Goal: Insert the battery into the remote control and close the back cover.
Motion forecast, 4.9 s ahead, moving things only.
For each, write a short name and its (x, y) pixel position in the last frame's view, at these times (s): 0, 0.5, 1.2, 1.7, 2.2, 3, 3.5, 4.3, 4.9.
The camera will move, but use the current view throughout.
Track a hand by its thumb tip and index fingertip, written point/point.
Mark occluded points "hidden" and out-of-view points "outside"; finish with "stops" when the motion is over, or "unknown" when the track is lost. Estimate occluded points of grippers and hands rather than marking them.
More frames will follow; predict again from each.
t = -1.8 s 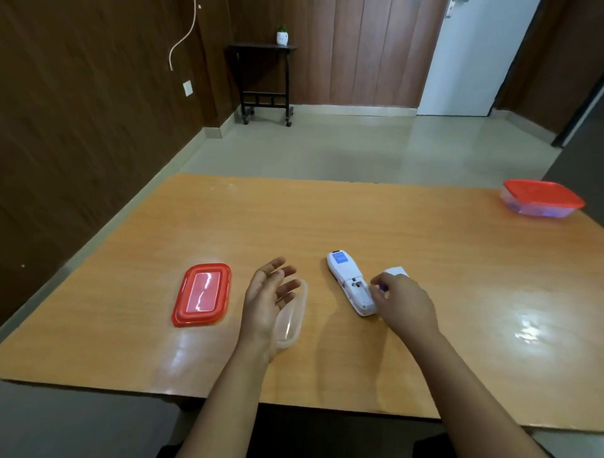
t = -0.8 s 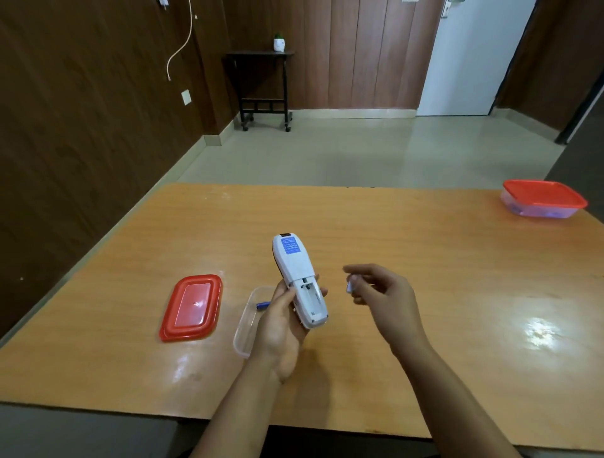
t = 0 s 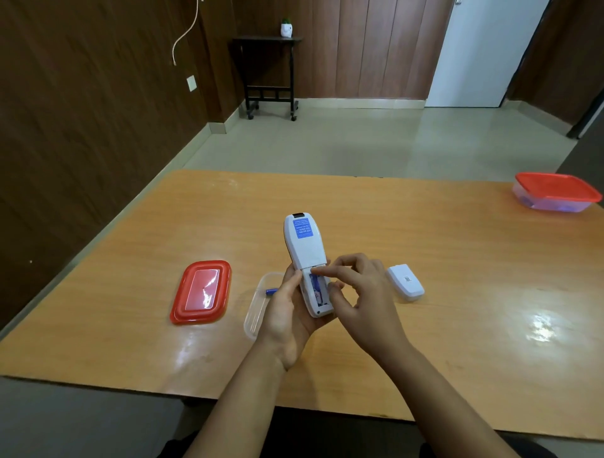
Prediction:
white remote control: (310, 263) (290, 267) (222, 257) (237, 257) (282, 258) (301, 265) (300, 271) (312, 273) (314, 273)
blue battery: (318, 288) (297, 293) (233, 276) (246, 278) (291, 281) (311, 285) (308, 289) (317, 295) (324, 293)
blue battery: (272, 292) (274, 291) (277, 290) (293, 272) (346, 268) (325, 284) (318, 290) (324, 294) (331, 293)
left hand: (304, 267)/(320, 252) (284, 272)/(302, 257) (215, 262)/(225, 246) (233, 262)/(242, 245) (280, 260)/(289, 243) (301, 265)/(315, 249) (303, 274)/(312, 258) (312, 274)/(323, 258) (299, 264)/(323, 258)
right hand: (331, 283)/(313, 268) (303, 295)/(292, 278) (275, 287)/(270, 276) (292, 281)/(288, 275) (346, 270)/(346, 264) (334, 282)/(340, 286) (318, 300)/(312, 281) (356, 284)/(353, 287) (398, 293)/(404, 273)

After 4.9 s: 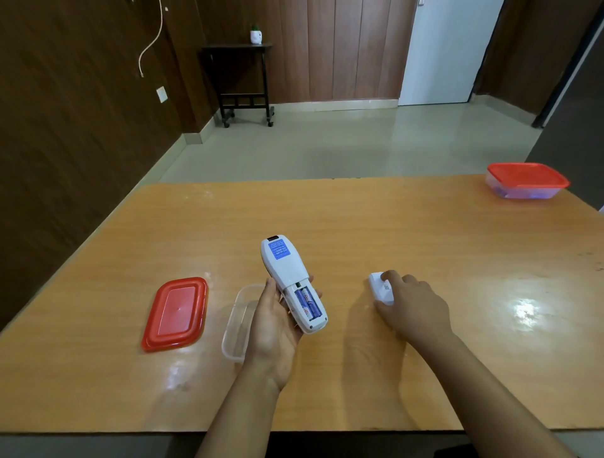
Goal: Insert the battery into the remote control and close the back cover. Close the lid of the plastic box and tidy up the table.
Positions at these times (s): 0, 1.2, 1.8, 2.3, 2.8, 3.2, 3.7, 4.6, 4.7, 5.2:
white remote control: (293, 282) (289, 274) (297, 273) (308, 277) (313, 288) (322, 288) (319, 293) (321, 300) stops
white battery cover: (382, 288) (305, 297) (312, 297) (324, 301) hidden hidden hidden hidden hidden hidden
red plastic lid: (176, 314) (176, 314) (176, 314) (176, 314) (176, 314) (186, 301) (185, 301) (267, 299) (258, 311) (290, 337)
clear plastic box: (242, 323) (242, 323) (242, 323) (242, 323) (242, 323) (242, 323) (242, 323) (242, 323) (239, 365) (228, 354)
left hand: (275, 275)/(300, 267) (296, 283)/(297, 261) (307, 284)/(304, 265) (315, 283)/(313, 272) (318, 286)/(293, 270) (200, 298)/(177, 282) (198, 311)/(158, 295) (206, 309)/(214, 343) (219, 310)/(220, 340) (227, 319)/(220, 351)
right hand: (381, 295)/(386, 274) (319, 307)/(324, 289) (319, 309)/(317, 309) (314, 329)/(324, 288) (308, 329)/(320, 282) (324, 308)/(338, 285) (308, 302)/(327, 261) (287, 282)/(286, 271) (281, 291)/(281, 282) (302, 296)/(298, 296)

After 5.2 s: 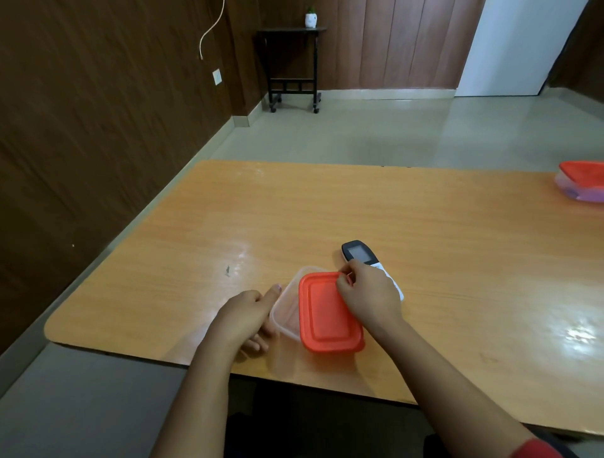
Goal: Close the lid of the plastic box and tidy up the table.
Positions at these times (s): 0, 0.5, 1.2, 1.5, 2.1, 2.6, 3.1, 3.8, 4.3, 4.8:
white remote control: (371, 263) (371, 263) (371, 263) (371, 263) (371, 263) (371, 263) (371, 263) (371, 263) (375, 270) (387, 244)
red plastic lid: (330, 312) (330, 312) (289, 297) (298, 298) (300, 301) (302, 302) (220, 277) (119, 276) stops
clear plastic box: (291, 306) (293, 305) (290, 321) (298, 322) (302, 326) (303, 328) (224, 294) (125, 290) (122, 298) (122, 298)
left hand: (280, 283)/(270, 312) (289, 286)/(281, 305) (253, 276)/(255, 288) (259, 268)/(255, 286) (263, 272)/(258, 286) (265, 270)/(258, 269) (232, 303)/(190, 262) (150, 292)/(84, 273) (315, 266)/(311, 251) (338, 275)/(331, 256)
right hand: (349, 272)/(344, 272) (343, 277)/(331, 261) (326, 286)/(325, 276) (328, 289)/(323, 277) (331, 262)/(334, 284) (331, 263)/(331, 287) (320, 319)/(315, 297) (318, 314)/(314, 297) (381, 301)/(375, 277) (377, 261)/(395, 250)

